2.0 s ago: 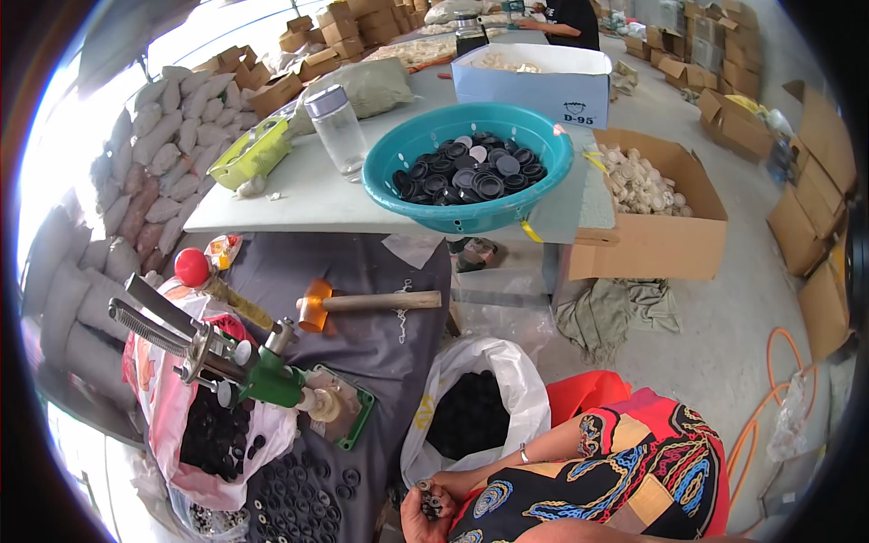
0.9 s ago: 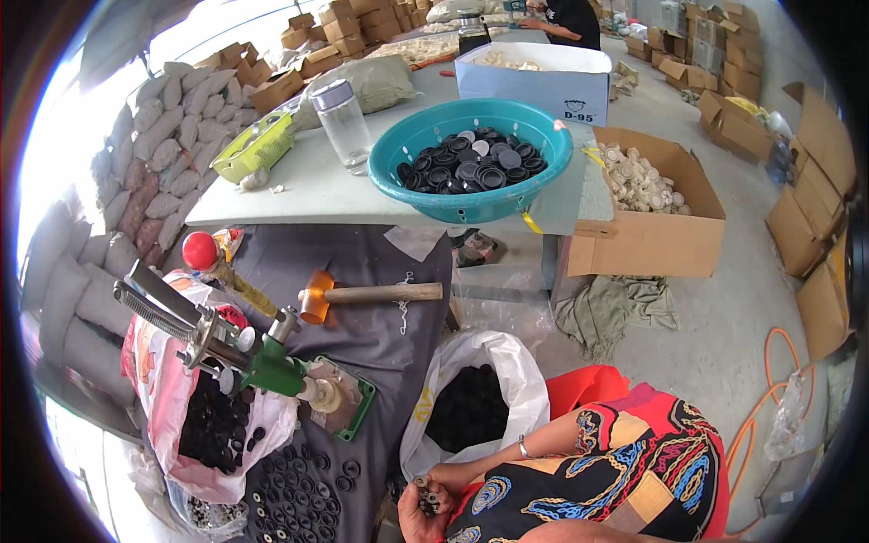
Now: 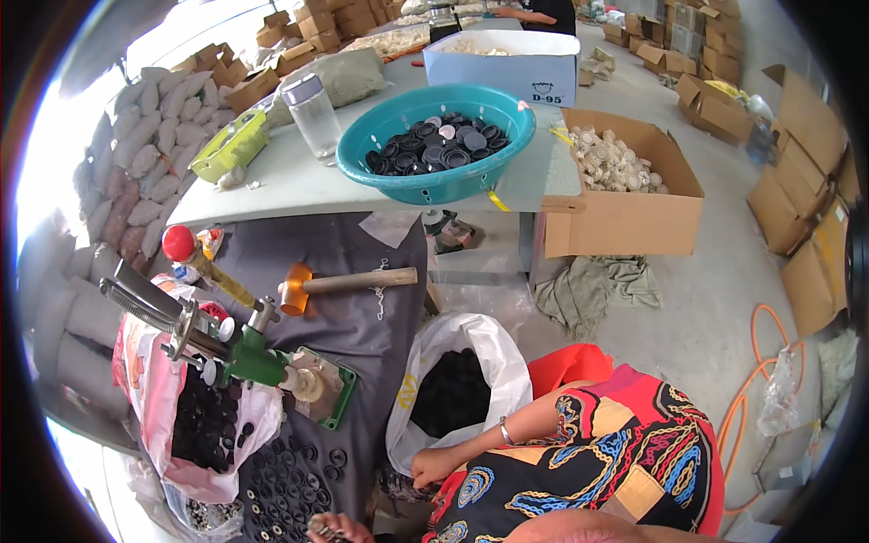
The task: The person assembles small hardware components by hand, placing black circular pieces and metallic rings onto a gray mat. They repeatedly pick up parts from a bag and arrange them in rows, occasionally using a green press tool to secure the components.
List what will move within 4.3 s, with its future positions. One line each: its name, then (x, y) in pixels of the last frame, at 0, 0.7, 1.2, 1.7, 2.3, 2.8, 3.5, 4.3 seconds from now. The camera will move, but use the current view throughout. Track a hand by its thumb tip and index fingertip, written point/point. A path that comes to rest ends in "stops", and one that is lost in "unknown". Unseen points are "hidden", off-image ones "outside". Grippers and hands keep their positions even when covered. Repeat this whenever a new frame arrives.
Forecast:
handful of small metal rings: (327, 531) (424, 494) hidden outside outside (371, 505) (395, 508) (397, 514)
left hand: (311, 526)/(326, 524) (399, 480)/(413, 481) unknown
right hand: (417, 487)/(429, 487) (431, 468)/(438, 473) (432, 474)/(446, 472) (422, 483)/(434, 483) (349, 375)/(273, 285) (385, 453)/(362, 435) (388, 496)/(373, 491) (391, 499)/(374, 497)

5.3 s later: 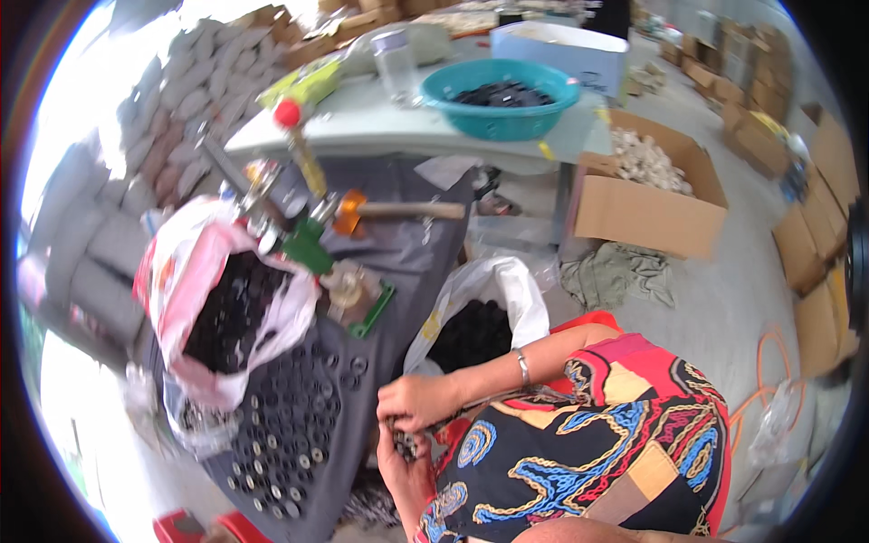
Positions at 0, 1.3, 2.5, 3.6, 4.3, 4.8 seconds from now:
handful of small metal rings: (406, 444) (392, 473) (403, 456) (416, 449) stops
left hand: (382, 423)/(396, 419) (368, 464)/(372, 449) (373, 445)/(371, 432) (397, 428)/(402, 425) (391, 431)/(403, 428) (389, 432)/(401, 428)
right hand: (399, 425)/(387, 418) (300, 412)/(295, 408) (385, 447)/(378, 455) (404, 430)/(391, 429) (414, 433)/(399, 431) (409, 434)/(399, 432)

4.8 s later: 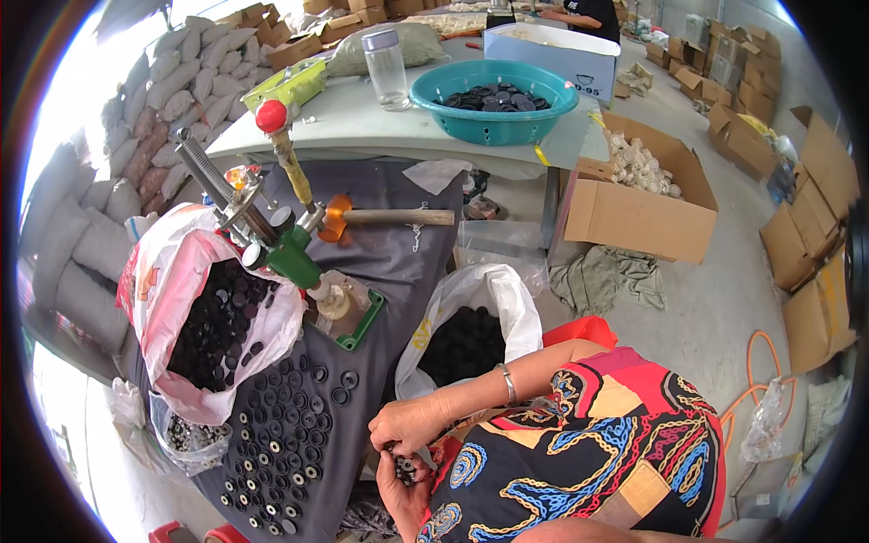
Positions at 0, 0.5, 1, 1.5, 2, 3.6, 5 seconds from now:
right hand: (401, 452)/(391, 451) (403, 445)/(392, 441) (400, 446)/(388, 444) (399, 445)/(389, 443) (395, 448)/(383, 444) (273, 426)/(266, 425) (397, 457)/(388, 453)

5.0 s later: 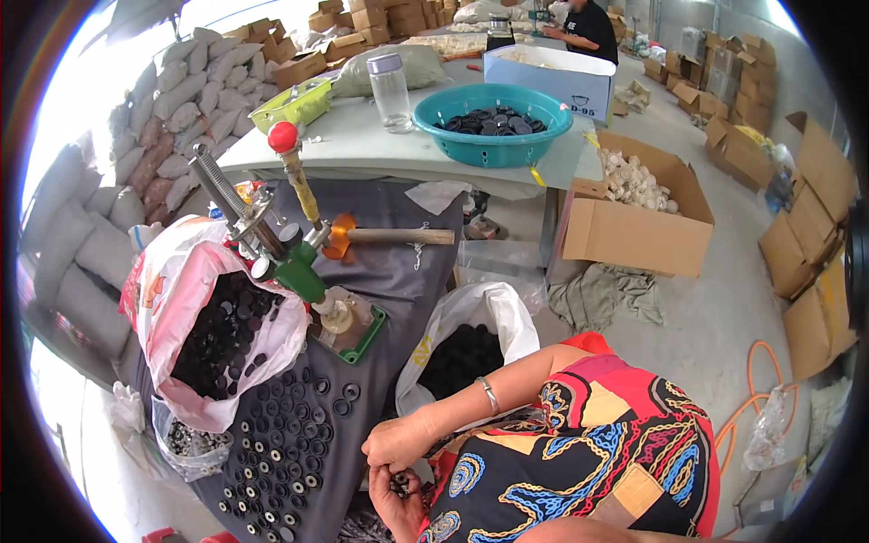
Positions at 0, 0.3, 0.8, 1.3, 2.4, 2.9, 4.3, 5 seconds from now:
handful of small metal rings: (401, 485) (404, 483) (408, 483) (410, 471) (421, 455) stops
left hand: (381, 465)/(381, 459) (384, 464)/(387, 459) (390, 463)/(394, 459) (395, 448)/(400, 441) (414, 429)/(422, 426) (414, 434)/(422, 432) (412, 438)/(422, 437) (410, 439)/(421, 440)
right hand: (396, 469)/(387, 464) (401, 464)/(391, 460) (405, 464)/(396, 464) (408, 454)/(395, 448) (424, 440)/(415, 440) stops

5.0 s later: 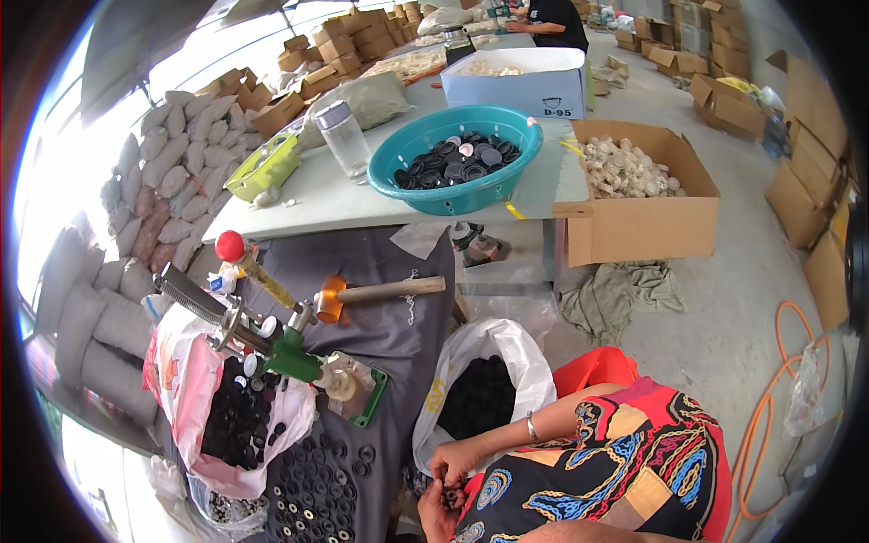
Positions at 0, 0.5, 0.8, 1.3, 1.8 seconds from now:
handful of small metal rings: (452, 497) (455, 497) (438, 513) (443, 515) (444, 508)
small silver metal ring: hidden hidden (432, 490) (379, 475) (373, 441)
left hand: (436, 480)/(448, 479) (438, 483)/(450, 480) (422, 501)/(427, 489) (425, 508)/(424, 498) (423, 500)/(430, 491)
right hand: (453, 484)/(443, 485) (453, 485)/(443, 486) (438, 489)/(429, 488) (389, 475)/(374, 474) (380, 445)/(370, 440)

